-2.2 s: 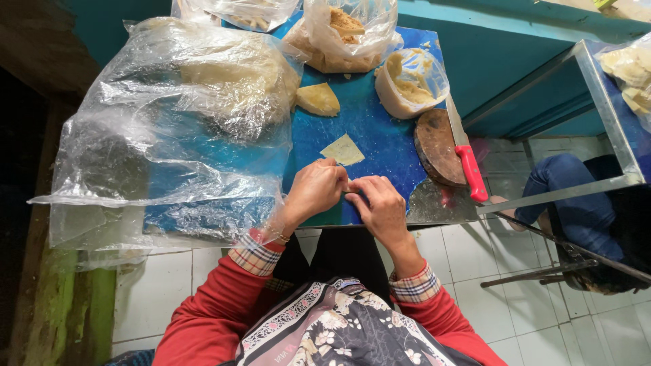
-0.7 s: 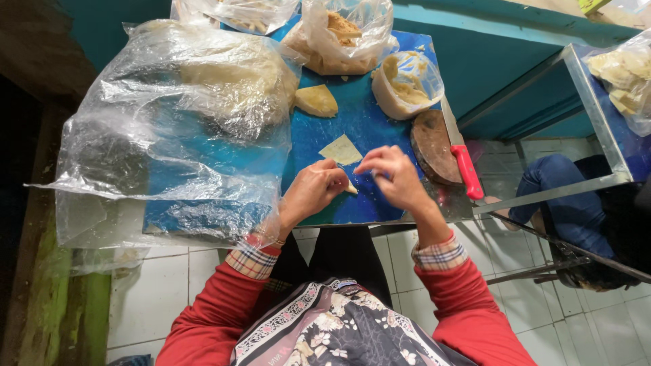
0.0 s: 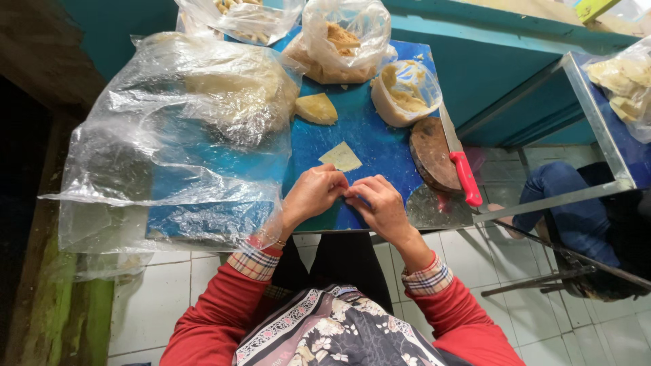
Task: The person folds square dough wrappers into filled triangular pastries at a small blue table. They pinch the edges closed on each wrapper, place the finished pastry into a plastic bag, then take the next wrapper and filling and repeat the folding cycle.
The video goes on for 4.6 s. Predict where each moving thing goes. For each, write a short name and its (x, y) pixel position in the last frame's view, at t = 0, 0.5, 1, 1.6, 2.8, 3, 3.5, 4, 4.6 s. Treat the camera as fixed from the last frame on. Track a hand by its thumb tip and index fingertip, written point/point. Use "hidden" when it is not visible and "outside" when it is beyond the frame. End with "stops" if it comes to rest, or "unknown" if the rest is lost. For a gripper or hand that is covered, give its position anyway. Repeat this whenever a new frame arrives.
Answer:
left hand: (343, 189)/(344, 187) (342, 181)/(342, 177) (323, 187)/(327, 170) (332, 179)/(333, 170) (330, 180)/(335, 161) (329, 182)/(336, 163) stops
right hand: (351, 198)/(351, 191) (358, 185)/(361, 177) (306, 1)/outside (408, 120)/(407, 112) (371, 150)/(351, 139) (372, 101)/(362, 90) (347, 31)/(348, 26) (367, 31)/(362, 33) (373, 28)/(370, 31)

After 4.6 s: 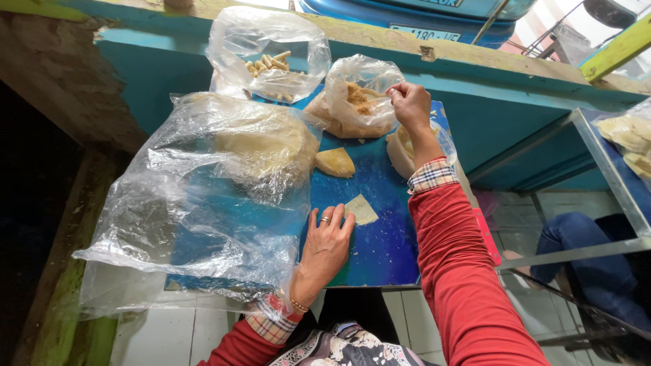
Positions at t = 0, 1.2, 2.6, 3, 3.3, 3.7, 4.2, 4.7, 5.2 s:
small plastic spoon: (378, 98) (383, 158) (389, 142) (359, 96) hidden hidden hidden hidden hidden
left hand: (343, 234)/(349, 213) (340, 225)/(345, 212) (336, 216)/(341, 203) (335, 221)/(339, 207) (334, 210)/(335, 207) (332, 198)/(331, 194) (351, 201)/(348, 196) (348, 195)/(347, 196) (350, 205)/(347, 202)
right hand: (388, 86)/(385, 88) (408, 155)/(402, 156) (416, 140)/(409, 140) (367, 99)/(368, 84) (378, 206)/(382, 201) (368, 203)/(372, 202) (361, 208)/(363, 199) (356, 201)/(356, 196) (357, 209)/(359, 205)

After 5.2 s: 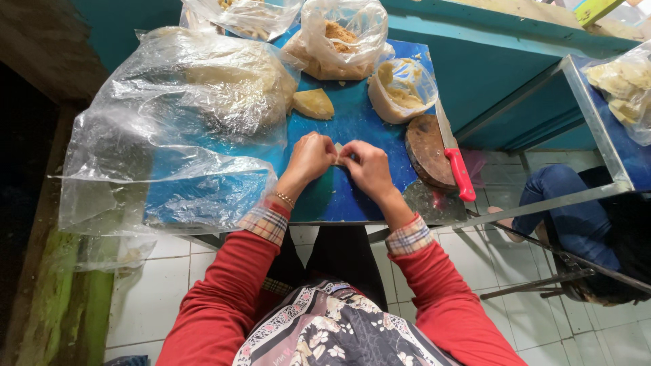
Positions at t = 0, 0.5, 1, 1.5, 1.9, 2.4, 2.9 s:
square dough wrapper: (338, 154) (339, 152) (339, 150) (342, 150) (340, 136) hidden hidden
left hand: (335, 156)/(332, 153) (333, 154)/(333, 156) (333, 152)/(332, 153) (336, 151)/(335, 150) (321, 147)/(328, 137) (329, 165)/(333, 158) (327, 160)/(332, 153)
right hand: (341, 159)/(343, 155) (338, 155)/(342, 152) (340, 153)/(343, 150) (347, 157)/(344, 149) (343, 142)/(346, 132) (297, 3)/outside (323, 114)/(326, 105)

